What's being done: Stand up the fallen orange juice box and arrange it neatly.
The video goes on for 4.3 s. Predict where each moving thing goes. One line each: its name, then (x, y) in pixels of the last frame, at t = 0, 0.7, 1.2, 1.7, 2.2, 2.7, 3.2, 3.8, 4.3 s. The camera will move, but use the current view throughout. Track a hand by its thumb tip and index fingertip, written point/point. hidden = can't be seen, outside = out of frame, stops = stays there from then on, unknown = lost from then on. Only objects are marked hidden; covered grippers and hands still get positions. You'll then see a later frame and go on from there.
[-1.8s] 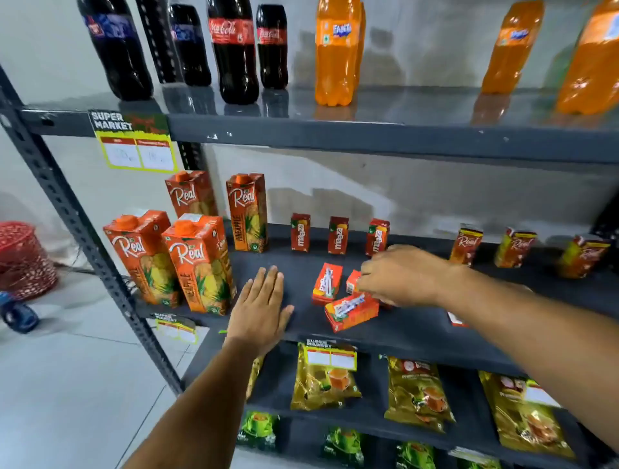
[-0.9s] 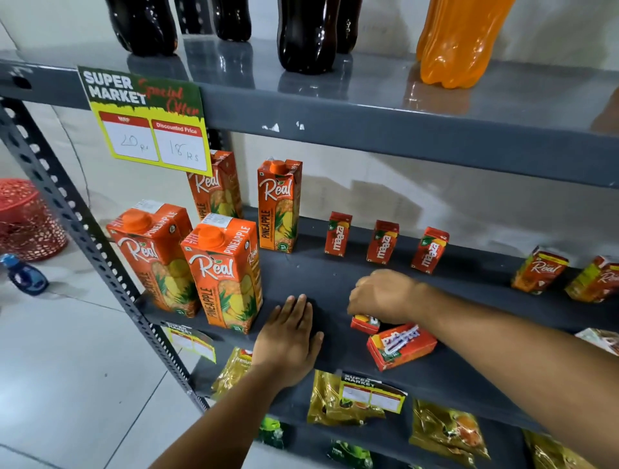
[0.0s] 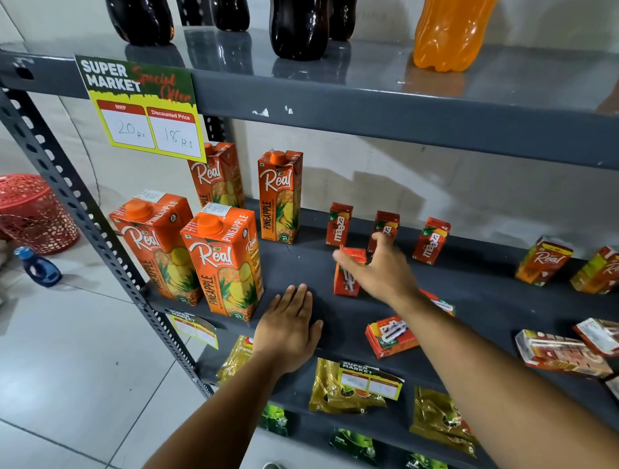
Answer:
small orange Maaza juice box: (437, 304) (437, 304) (424, 307) (411, 288) (395, 293) (394, 291) (396, 286) stops
small orange Maaza juice box: (395, 336) (395, 336) (395, 336) (395, 336) (395, 336) (395, 336) (390, 342) (446, 294) (442, 302)
right hand: (336, 254)/(372, 239) (358, 270)/(331, 256) (434, 318)/(418, 291) (431, 282)/(402, 265) (411, 270)/(377, 265) (373, 271)/(404, 268) (402, 349)/(373, 324) (427, 293)/(461, 274) (455, 292)/(483, 270)

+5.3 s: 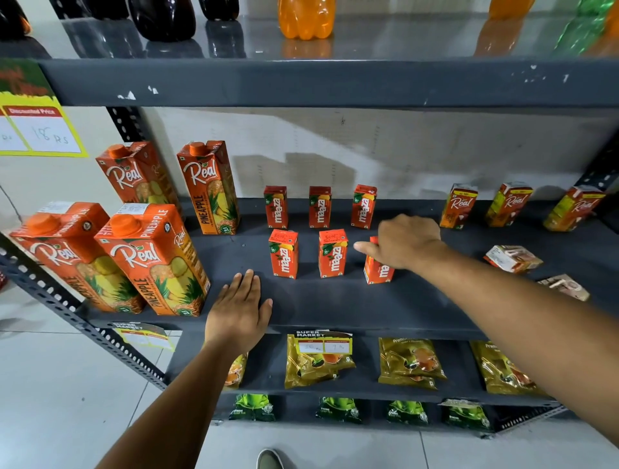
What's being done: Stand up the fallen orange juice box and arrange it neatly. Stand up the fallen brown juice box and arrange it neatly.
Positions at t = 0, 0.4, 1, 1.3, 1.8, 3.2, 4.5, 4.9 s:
small brown Real juice box: (474, 283) (474, 283) (474, 283) (474, 283) (459, 277) (479, 262) (482, 255) (482, 255)
small brown Real juice box: (513, 258) (513, 258) (523, 259) (523, 256) (588, 259) (588, 259) (548, 243) (548, 245)
left hand: (267, 298)/(253, 275) (303, 305)/(288, 284) (448, 312)/(429, 280) (453, 318)/(430, 284) (451, 311)/(426, 280) stops
right hand: (353, 243)/(392, 245) (478, 229)/(490, 223) (531, 269)/(506, 243) (523, 278)/(489, 241) (458, 281)/(447, 250) (459, 232)/(485, 238) (513, 244)/(539, 233) (551, 232)/(524, 208)

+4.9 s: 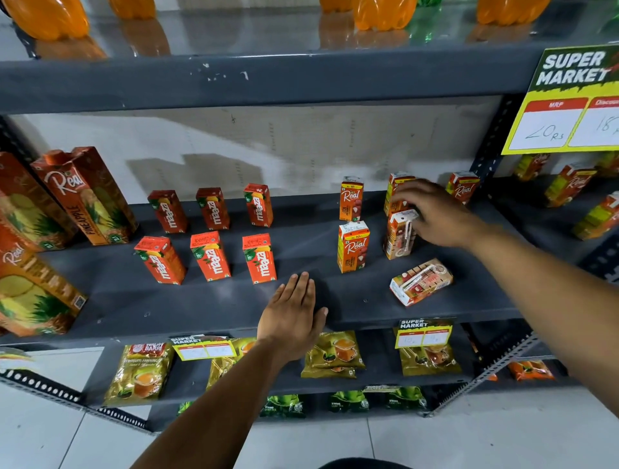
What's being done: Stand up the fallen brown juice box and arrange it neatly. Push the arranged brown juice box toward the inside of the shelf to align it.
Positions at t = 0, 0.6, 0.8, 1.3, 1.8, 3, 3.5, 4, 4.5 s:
small brown Real juice box: (353, 247) (353, 247) (353, 247) (353, 247) (353, 247) (353, 247) (353, 247) (363, 240) (381, 229)
small brown Real juice box: (421, 281) (421, 281) (421, 281) (412, 287) (460, 230) (466, 235) (460, 236) (456, 232) (433, 226)
left hand: (324, 305)/(310, 275) (324, 307)/(309, 276) (325, 306)/(310, 276) (324, 307)/(309, 276) (323, 306)/(309, 275) (324, 307)/(309, 277) (327, 298)/(308, 271) (359, 224)/(357, 228) (381, 214)/(374, 221)
right hand: (415, 219)/(391, 197) (386, 223)/(409, 219) (387, 220)/(414, 217) (425, 298)/(398, 266) (444, 230)/(477, 221) (452, 220)/(467, 208) (460, 206)/(482, 206) (468, 202)/(461, 212) (438, 203)/(442, 204)

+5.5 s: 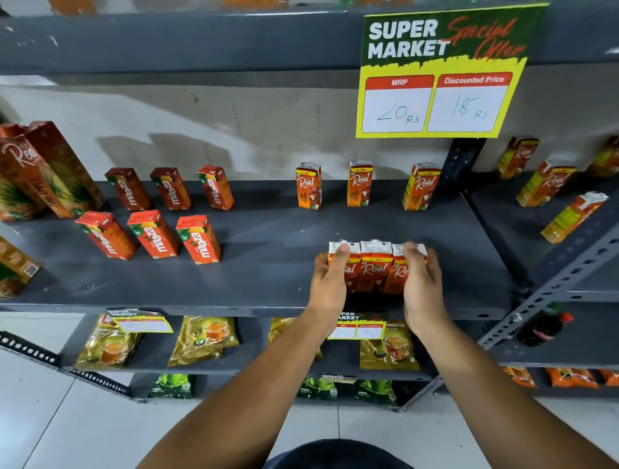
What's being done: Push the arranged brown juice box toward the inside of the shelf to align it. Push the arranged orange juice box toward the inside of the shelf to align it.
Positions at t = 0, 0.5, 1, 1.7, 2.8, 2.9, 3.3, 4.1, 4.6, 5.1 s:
small orange Maaza juice box: (106, 235) (106, 235) (106, 235) (106, 235) (106, 235) (113, 232) (123, 231) (103, 251) (100, 253) (120, 252)
small orange Maaza juice box: (155, 234) (155, 234) (155, 234) (155, 234) (155, 234) (155, 234) (158, 235) (142, 255) (140, 257) (154, 254)
small orange Maaza juice box: (199, 239) (199, 239) (199, 239) (199, 239) (199, 239) (191, 237) (186, 232) (174, 254) (173, 261) (185, 255)
small brown Real juice box: (344, 265) (343, 264) (347, 271) (346, 273) (322, 272) stops
small brown Real juice box: (374, 266) (374, 267) (378, 273) (377, 275) (302, 269) stops
small brown Real juice box: (404, 267) (406, 268) (408, 273) (410, 275) (300, 269) stops
left hand: (346, 243)/(341, 252) (342, 242)/(338, 247) (347, 251)/(343, 256) (323, 253)/(339, 256) (72, 208)/(91, 212) (98, 205)/(111, 212) (117, 209)/(124, 217) (111, 241)/(106, 238) (95, 243)/(108, 240) (121, 269)/(120, 233)
right hand: (406, 245)/(408, 242) (410, 245)/(406, 242) (412, 248)/(409, 243) (433, 253)/(413, 248) (185, 204)/(189, 212) (182, 209)/(178, 222) (175, 206)/(172, 213) (161, 227)/(151, 238) (162, 233)/(150, 245) (134, 274)/(166, 246)

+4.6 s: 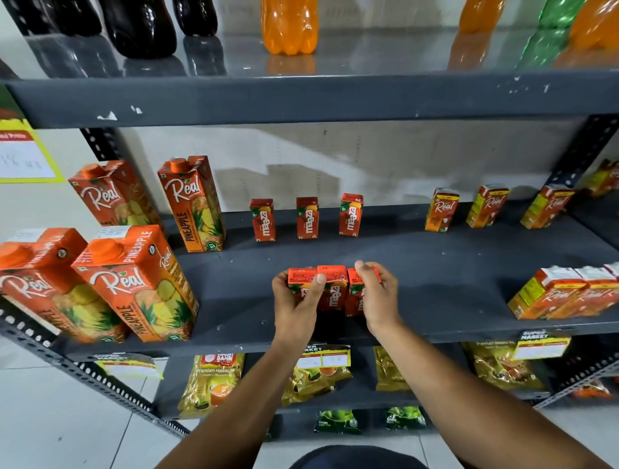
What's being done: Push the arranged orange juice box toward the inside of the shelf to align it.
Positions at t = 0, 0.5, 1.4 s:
small orange Maaza juice box: (302, 286) (298, 284) (308, 304)
small orange Maaza juice box: (333, 288) (328, 284) (339, 304)
small orange Maaza juice box: (359, 290) (359, 283) (371, 302)
left hand: (319, 275)/(303, 272) (317, 302)/(297, 264) (334, 333)/(314, 297)
right hand: (355, 261)/(352, 274) (333, 306)/(339, 275) (346, 332)/(347, 302)

